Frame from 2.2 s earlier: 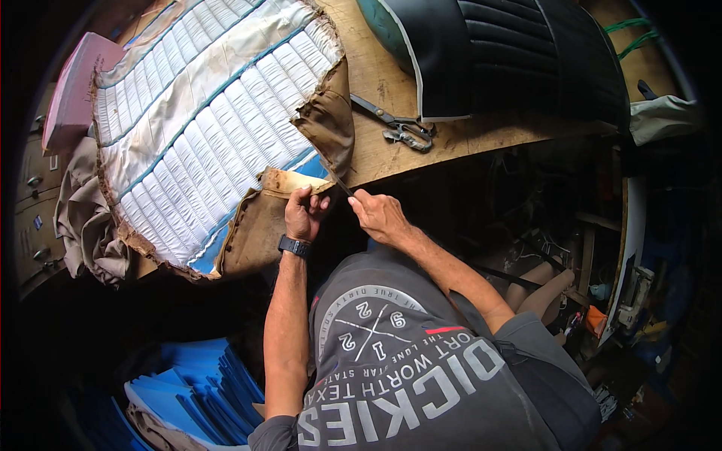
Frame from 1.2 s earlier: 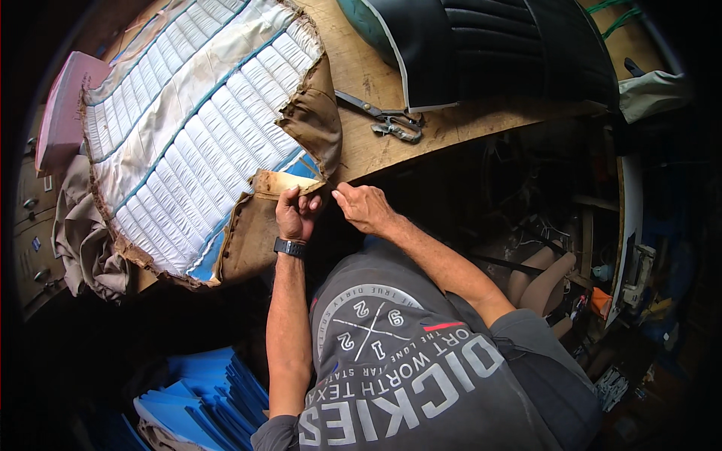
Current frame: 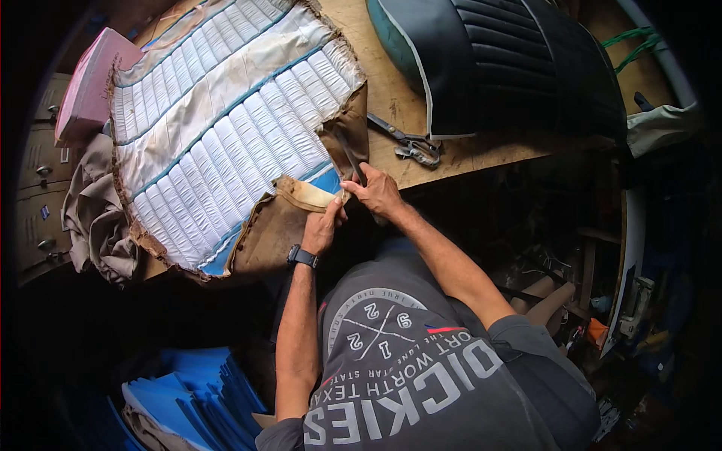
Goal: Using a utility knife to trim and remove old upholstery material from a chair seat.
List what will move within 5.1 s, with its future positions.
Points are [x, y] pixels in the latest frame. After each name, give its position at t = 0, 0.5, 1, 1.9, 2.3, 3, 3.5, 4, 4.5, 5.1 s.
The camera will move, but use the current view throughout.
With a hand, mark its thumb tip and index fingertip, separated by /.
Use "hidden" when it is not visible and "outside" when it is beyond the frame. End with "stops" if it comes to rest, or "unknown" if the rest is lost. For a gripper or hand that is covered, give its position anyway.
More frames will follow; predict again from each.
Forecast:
long utility knife with wrapped handle: [362, 178] [353, 209] [347, 204] [348, 209] [345, 211] [351, 216] [345, 214] [347, 216] [350, 229] [348, 223]
left hand: [337, 198]/[343, 216] [332, 197]/[336, 215] [331, 195]/[335, 214] [320, 199]/[322, 215] [321, 199]/[324, 215] unknown
right hand: [345, 184]/[360, 182] [355, 214]/[364, 219] [347, 207]/[356, 212] [350, 214]/[360, 219] [345, 215]/[353, 220] [349, 219]/[356, 225] [344, 218]/[350, 223] [345, 219]/[352, 225] [347, 229]/[353, 236] [346, 224]/[349, 232]

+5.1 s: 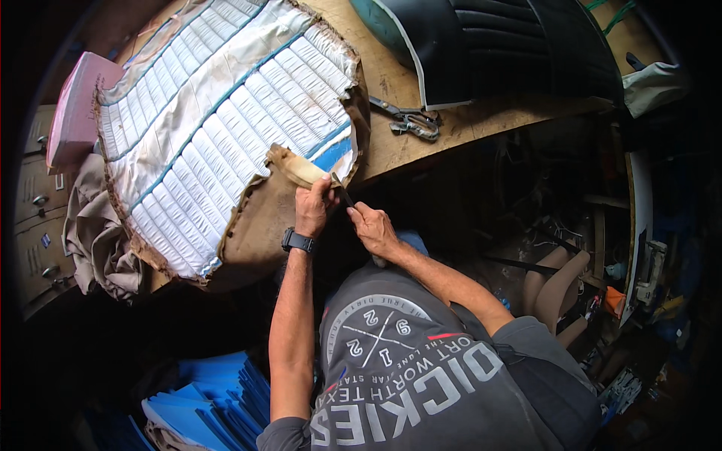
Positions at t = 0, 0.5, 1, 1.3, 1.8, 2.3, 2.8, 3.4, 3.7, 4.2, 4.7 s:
old brown seat cover with white quilted lining: [218, 130] [216, 118] [218, 115] [217, 115] [218, 116] [217, 118] [216, 117] [213, 119] stops
long utility knife with wrapped handle: [351, 205] [358, 183] [354, 179] [351, 177] [347, 174] [350, 187] [346, 179] [347, 189] [346, 182] [342, 183] [340, 188]
left hand: [323, 173]/[328, 191] [355, 145]/[327, 167] [329, 150]/[322, 168] [326, 153]/[325, 169] [326, 152]/[322, 170] [324, 155]/[322, 173] [319, 156]/[323, 175] [316, 158]/[323, 175] [312, 160]/[321, 169] [309, 159]/[320, 172] [304, 161]/[315, 171]
right hand: [349, 206]/[354, 215] [355, 180]/[362, 185] [354, 181]/[359, 190] [349, 179]/[357, 188] [345, 178]/[352, 185] [347, 190]/[354, 197] [343, 182]/[352, 190] [345, 191]/[354, 199] [344, 187]/[352, 196] [340, 186]/[347, 194] [338, 192]/[346, 199]

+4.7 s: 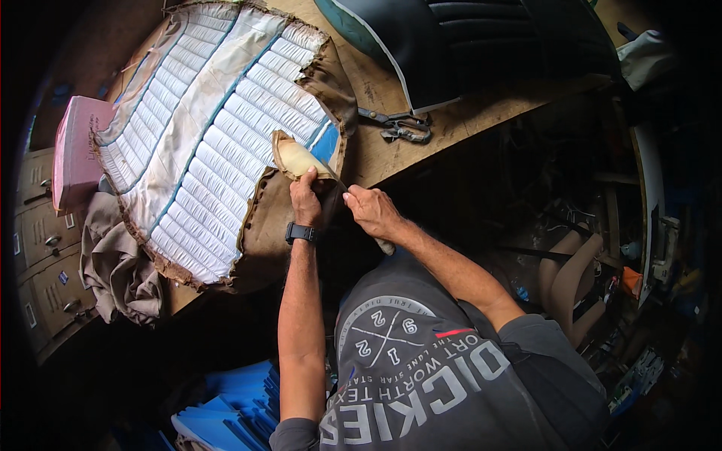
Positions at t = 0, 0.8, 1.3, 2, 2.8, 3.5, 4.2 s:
long utility knife with wrapped handle: [347, 191] [343, 190] [345, 203] [356, 208] [342, 174] [341, 182] [334, 186]
left hand: [311, 169]/[322, 177] [303, 171]/[312, 172] [295, 172]/[304, 168] [299, 170]/[287, 173] [260, 170]/[246, 169] [303, 153]/[311, 176] [295, 162]/[313, 177]
right hand: [346, 194]/[355, 201] [342, 193]/[349, 202] [343, 208]/[351, 217] [354, 210]/[358, 220] [338, 178]/[346, 181] [338, 186]/[347, 193] [331, 188]/[341, 195]

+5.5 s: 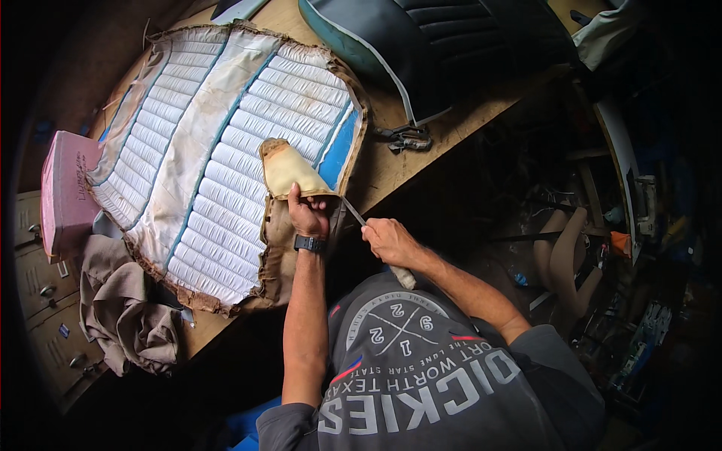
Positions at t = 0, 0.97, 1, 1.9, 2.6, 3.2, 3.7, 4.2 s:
long utility knife with wrapped handle: [365, 225] [360, 234] [358, 232] [351, 218] [353, 228] [351, 227] [351, 221] [351, 232]
left hand: [293, 181]/[306, 192] [358, 183]/[331, 194] [356, 183]/[330, 194] [323, 188]/[323, 202] [319, 201]/[320, 194] [313, 197]/[319, 206] [314, 195]/[320, 205] [316, 198]/[319, 195]
right hand: [362, 223]/[369, 233] [356, 237]/[362, 242] [355, 238]/[361, 242] [351, 225]/[350, 202] [351, 235]/[352, 210] [351, 231]/[349, 207] [350, 225]/[347, 201] [350, 237]/[347, 214]

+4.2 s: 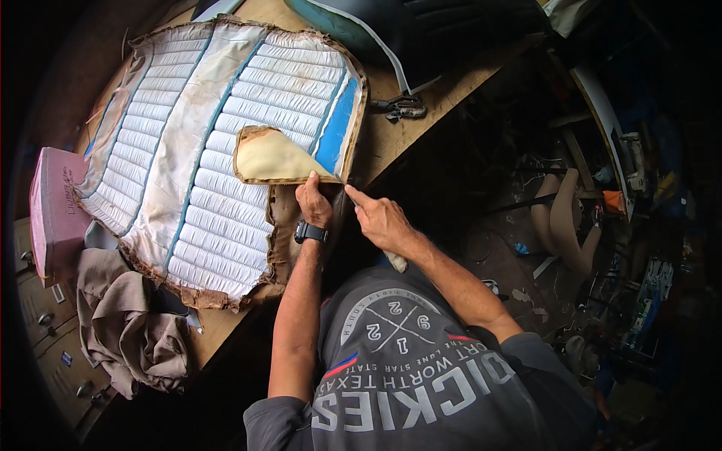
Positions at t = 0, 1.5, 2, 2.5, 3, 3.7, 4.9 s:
long utility knife with wrapped handle: [359, 205] [363, 199] [363, 196] [356, 189] [365, 203] [357, 194] [355, 204]
left hand: [318, 178]/[319, 175] [354, 157]/[329, 169] [326, 164]/[330, 186] [328, 164]/[328, 188] [317, 167]/[326, 188] [318, 181]/[329, 193] [303, 182]/[321, 194]
right hand: [359, 209]/[352, 187] [370, 209]/[360, 180] [362, 200]/[360, 179] [357, 191]/[353, 169] [366, 206]/[361, 183] [358, 197]/[352, 176] [359, 208]/[352, 187]

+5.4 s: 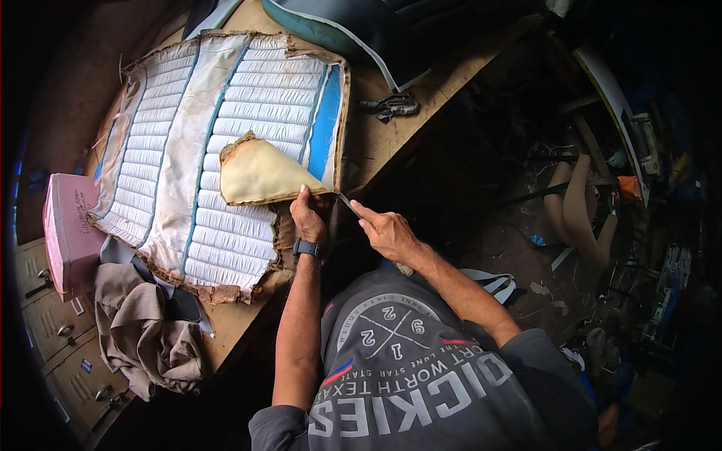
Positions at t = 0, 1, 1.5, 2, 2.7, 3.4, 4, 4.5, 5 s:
long utility knife with wrapped handle: [361, 216] [355, 214] [352, 213] [347, 207] [352, 215] [344, 208] [350, 220] [346, 232] [369, 223]
left hand: [300, 183]/[317, 195] [307, 159]/[316, 181] [338, 174]/[319, 190] [313, 189]/[315, 179] [305, 186]/[307, 197] [304, 193]/[312, 208] [292, 197]/[303, 197] [294, 193]/[307, 199] [359, 166]/[343, 165]
right hand: [362, 219]/[355, 198] [358, 219]/[350, 195] [360, 223]/[352, 197] [347, 209]/[342, 189] [354, 221]/[348, 197] [346, 213]/[338, 191] [351, 225]/[344, 204] [347, 235]/[339, 212] [366, 220]/[360, 210]

